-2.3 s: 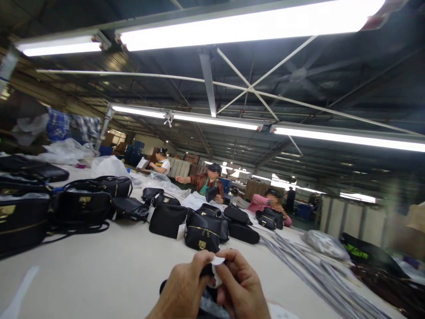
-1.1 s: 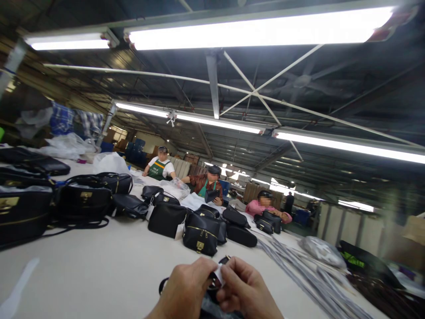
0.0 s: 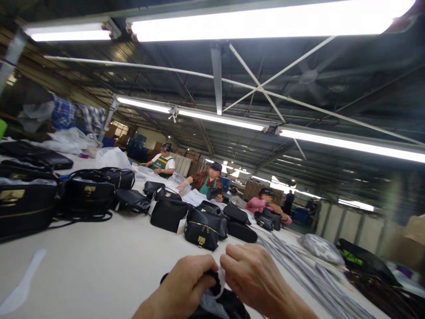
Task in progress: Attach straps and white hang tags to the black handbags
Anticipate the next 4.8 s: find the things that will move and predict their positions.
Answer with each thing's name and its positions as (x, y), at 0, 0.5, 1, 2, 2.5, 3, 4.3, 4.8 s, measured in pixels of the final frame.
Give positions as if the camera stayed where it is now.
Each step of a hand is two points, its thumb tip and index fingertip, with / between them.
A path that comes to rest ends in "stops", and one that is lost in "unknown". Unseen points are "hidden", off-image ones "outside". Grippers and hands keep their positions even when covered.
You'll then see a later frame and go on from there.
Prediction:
black handbag with gold lock: (212, 304) (202, 293) (216, 303) outside outside outside outside outside
white paper strip: (221, 278) (210, 247) (218, 248) (231, 258) (226, 276) (232, 284) outside (252, 297)
left hand: (209, 280)/(215, 285) (204, 259)/(210, 263) (213, 267)/(211, 273) (227, 278)/(223, 284) (199, 283)/(205, 286) (217, 291)/(216, 298) outside (220, 271)/(231, 253)
right hand: (228, 258)/(229, 272) (212, 235)/(209, 248) (215, 233)/(225, 243) (242, 303)/(232, 280) (248, 316)/(235, 307) (259, 316)/(251, 308) outside unknown

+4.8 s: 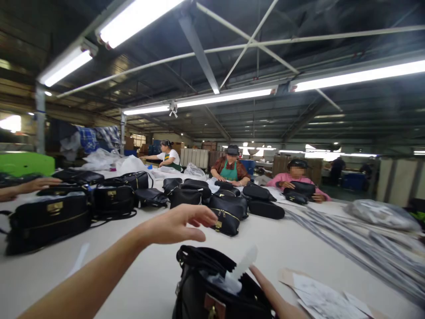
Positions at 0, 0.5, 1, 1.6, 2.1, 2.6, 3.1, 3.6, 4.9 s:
black handbag with gold lock: (214, 305) (202, 289) (199, 290) (197, 290) (198, 285) (199, 284) (200, 287) (198, 291) (199, 314)
left hand: (205, 247)/(220, 229) (199, 260)/(210, 258) (209, 263)/(215, 266) (206, 255)/(212, 262) (183, 258)/(191, 264) (190, 264)/(201, 260) (187, 270)/(199, 258) (193, 279)/(202, 271) (195, 317)/(195, 294)

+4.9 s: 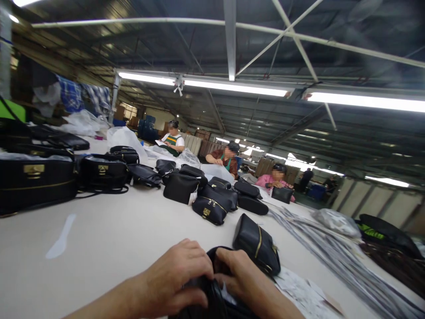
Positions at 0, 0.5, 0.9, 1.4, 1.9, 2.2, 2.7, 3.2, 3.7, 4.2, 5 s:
black handbag with gold lock: (211, 300) (210, 268) (221, 288) (236, 316) (244, 318) (240, 307) (241, 305) (242, 310) outside (250, 315) outside
right hand: (221, 278)/(216, 277) (212, 284)/(209, 274) (218, 287)/(214, 277) outside/(229, 297) (247, 303)/(230, 294) (297, 285)/(275, 266) outside outside outside outside outside

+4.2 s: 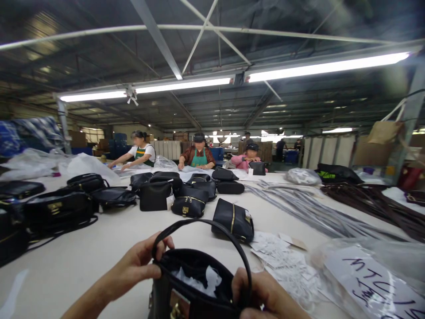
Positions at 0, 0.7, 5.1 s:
black handbag with gold lock: (193, 291) (199, 287) (201, 287)
left hand: (161, 272)/(155, 263) outside (185, 278)/(196, 270)
right hand: outside/(243, 314) (234, 291)/outside unknown

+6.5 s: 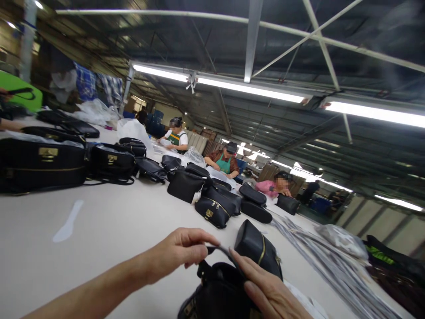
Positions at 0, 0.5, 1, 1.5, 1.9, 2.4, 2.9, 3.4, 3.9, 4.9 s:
black handbag with gold lock: (218, 296) (219, 295) (222, 293) (223, 295) (221, 295) (221, 297) (225, 299) (223, 298) (226, 296) (235, 297)
left hand: (211, 254)/(217, 251) (199, 252)/(203, 249) (215, 280)/(212, 275) (222, 278)/(216, 274) (226, 278)/(221, 261) (214, 286)/(215, 269) (210, 249)/(196, 259) (229, 266)/(227, 259) (218, 239)/(215, 242) (233, 272)/(232, 266)
right hand: (240, 282)/(224, 252) (243, 284)/(227, 259) (243, 290)/(223, 264) (248, 291)/(227, 268) (244, 289)/(224, 265) (239, 281)/(225, 279) (240, 283)/(224, 278) (239, 286)/(222, 284) (246, 276)/(236, 283) (254, 265)/(244, 270)

